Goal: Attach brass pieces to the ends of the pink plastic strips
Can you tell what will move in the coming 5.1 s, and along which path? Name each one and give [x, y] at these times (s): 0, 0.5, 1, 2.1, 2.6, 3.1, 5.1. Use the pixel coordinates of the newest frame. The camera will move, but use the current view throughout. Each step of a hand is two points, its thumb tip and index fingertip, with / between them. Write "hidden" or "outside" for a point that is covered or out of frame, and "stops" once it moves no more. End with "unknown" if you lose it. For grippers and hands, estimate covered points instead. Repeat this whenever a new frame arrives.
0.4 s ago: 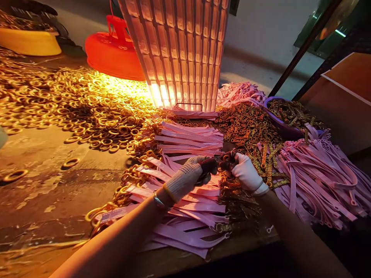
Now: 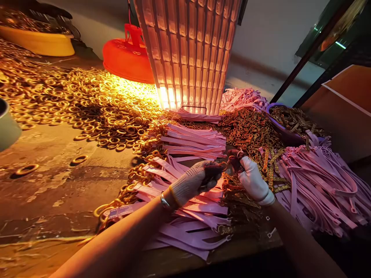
pink plastic strip: hidden hidden hidden [180, 161] [180, 160] [179, 163] [192, 169]
brass clasp piece: [228, 161] [225, 171] [222, 162] [224, 170] [224, 171] [216, 169] [243, 185]
left hand: [224, 167]/[218, 175] [225, 173]/[218, 180] [212, 159]/[212, 165] [218, 154]/[221, 150] [219, 155]/[220, 155] [210, 167]/[204, 176] unknown
right hand: [229, 164]/[224, 158] [230, 180]/[228, 177] [229, 173]/[225, 174] [227, 183]/[222, 181] [228, 182]/[222, 180] [222, 181]/[213, 179] [260, 171]/[259, 172]

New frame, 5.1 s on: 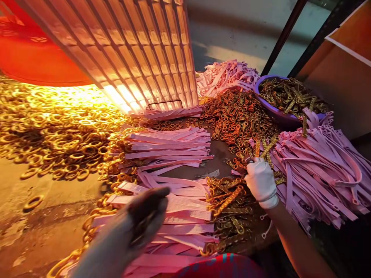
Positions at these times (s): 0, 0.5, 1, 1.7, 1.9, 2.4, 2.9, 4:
pink plastic strip: hidden hidden hidden hidden hidden [171, 170] [161, 167] [150, 189]
brass clasp piece: [253, 160] [245, 172] [202, 210] [204, 196] [205, 216] [209, 201] [222, 171] [190, 201]
handful of brass rings: hidden [193, 200] [192, 230] hidden hidden hidden hidden hidden
right hand: [252, 169]/[251, 170] [252, 173]/[245, 165] [206, 219]/[191, 224] [213, 210]/[201, 193] [210, 218]/[210, 220] [213, 209]/[214, 209] [231, 185]/[226, 185] [198, 208]/[195, 209]

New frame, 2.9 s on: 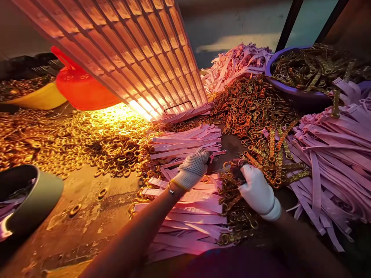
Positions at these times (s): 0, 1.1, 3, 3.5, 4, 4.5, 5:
pink plastic strip: [177, 164] [165, 185] hidden hidden hidden hidden hidden
brass clasp piece: [231, 166] [198, 195] [236, 191] [236, 191] hidden hidden hidden
brass clasp piece: hidden hidden [269, 133] [242, 164] [215, 179] [217, 180] [218, 185]
left hand: [206, 160]/[211, 157] [190, 198]/[187, 208] [208, 178]/[209, 180] [209, 178]/[211, 175] [207, 181]/[206, 186] [207, 190]/[208, 192] [206, 184]/[204, 192]
right hand: [242, 179]/[236, 179] [209, 201]/[207, 203] [274, 135]/[275, 132] [244, 172]/[233, 162] [222, 191]/[205, 181] [213, 186]/[211, 176] [221, 192]/[222, 193]

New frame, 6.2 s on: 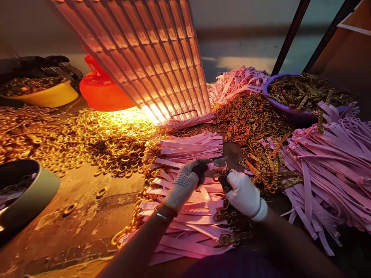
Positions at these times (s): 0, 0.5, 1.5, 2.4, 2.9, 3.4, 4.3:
pink plastic strip: [177, 164] [177, 181] [183, 181] [189, 180] [192, 180] hidden hidden
brass clasp piece: [222, 172] [208, 183] [213, 185] [217, 195] hidden hidden hidden
left hand: [206, 164]/[209, 163] [201, 179]/[200, 187] [209, 194]/[207, 198] [207, 200]/[210, 208] unknown
right hand: [230, 186]/[219, 179] [219, 186]/[218, 191] [218, 192]/[218, 194] [218, 203]/[217, 201] unknown

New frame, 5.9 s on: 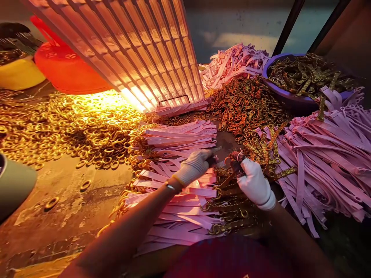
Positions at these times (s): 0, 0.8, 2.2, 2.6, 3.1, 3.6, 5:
pink plastic strip: [184, 157] [183, 173] hidden hidden hidden hidden hidden
pink plastic strip: hidden hidden hidden hidden hidden [174, 164] [174, 177]
brass clasp piece: [233, 159] [205, 184] [223, 179] hidden hidden hidden hidden
brass clasp piece: hidden hidden hidden [214, 181] [193, 222] [204, 205] [194, 200]
handful of brass rings: hidden hidden [181, 195] [177, 212] [177, 241] hidden hidden
right hand: [236, 169]/[227, 159] [219, 191]/[210, 183] unknown

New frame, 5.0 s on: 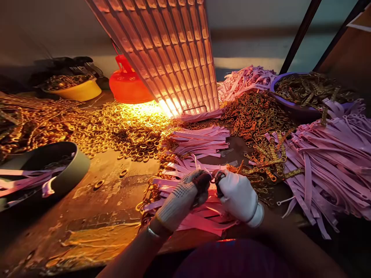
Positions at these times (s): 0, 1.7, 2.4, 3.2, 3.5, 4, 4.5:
pink plastic strip: hidden hidden hidden hidden [197, 156] [197, 143] [198, 143]
brass clasp piece: [215, 177] [237, 169] [233, 170] hidden hidden hidden hidden
brass clasp piece: hidden hidden [261, 150] [227, 180] [224, 180] [235, 160] [231, 163]
left hand: [210, 174]/[206, 185] [167, 173]/[168, 169] [206, 175]/[208, 175] [218, 184]/[216, 188] [219, 185]/[215, 191] [221, 149]/[223, 153] [222, 142]/[223, 143]
right hand: [222, 182]/[220, 183] [244, 179]/[243, 175] [265, 145]/[259, 142] [222, 188]/[218, 171] [224, 188]/[226, 185] [235, 165]/[232, 169] [236, 172]/[229, 165]

